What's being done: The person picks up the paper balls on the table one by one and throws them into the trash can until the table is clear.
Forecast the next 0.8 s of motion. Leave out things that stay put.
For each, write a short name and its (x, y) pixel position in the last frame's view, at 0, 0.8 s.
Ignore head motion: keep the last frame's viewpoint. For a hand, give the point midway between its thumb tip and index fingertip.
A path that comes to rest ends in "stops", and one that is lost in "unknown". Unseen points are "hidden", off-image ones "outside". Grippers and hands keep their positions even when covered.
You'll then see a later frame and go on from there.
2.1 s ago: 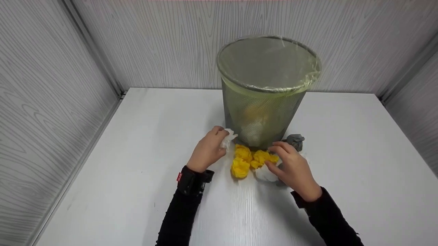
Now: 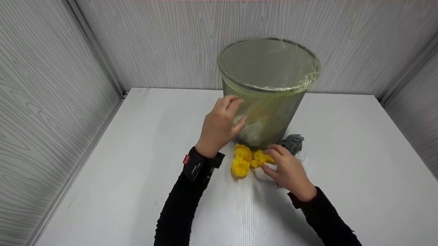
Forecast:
left hand: (241, 106) (242, 153)

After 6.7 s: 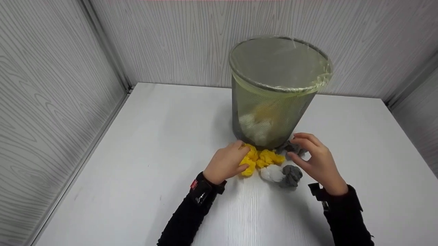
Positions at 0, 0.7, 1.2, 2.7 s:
yellow paper ball: (248, 168) (250, 167) (248, 166) (252, 156)
left hand: (246, 156) (246, 166) (241, 170) (246, 163)
right hand: (287, 146) (282, 151) (280, 152) (279, 153)

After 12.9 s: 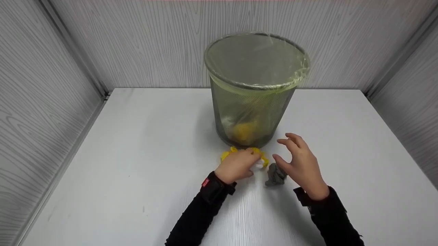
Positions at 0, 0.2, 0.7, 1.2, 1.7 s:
white paper ball: (258, 164) (247, 158) (232, 143) (253, 80) hidden
left hand: (251, 163) (243, 155) (230, 139) (251, 82) (254, 63)

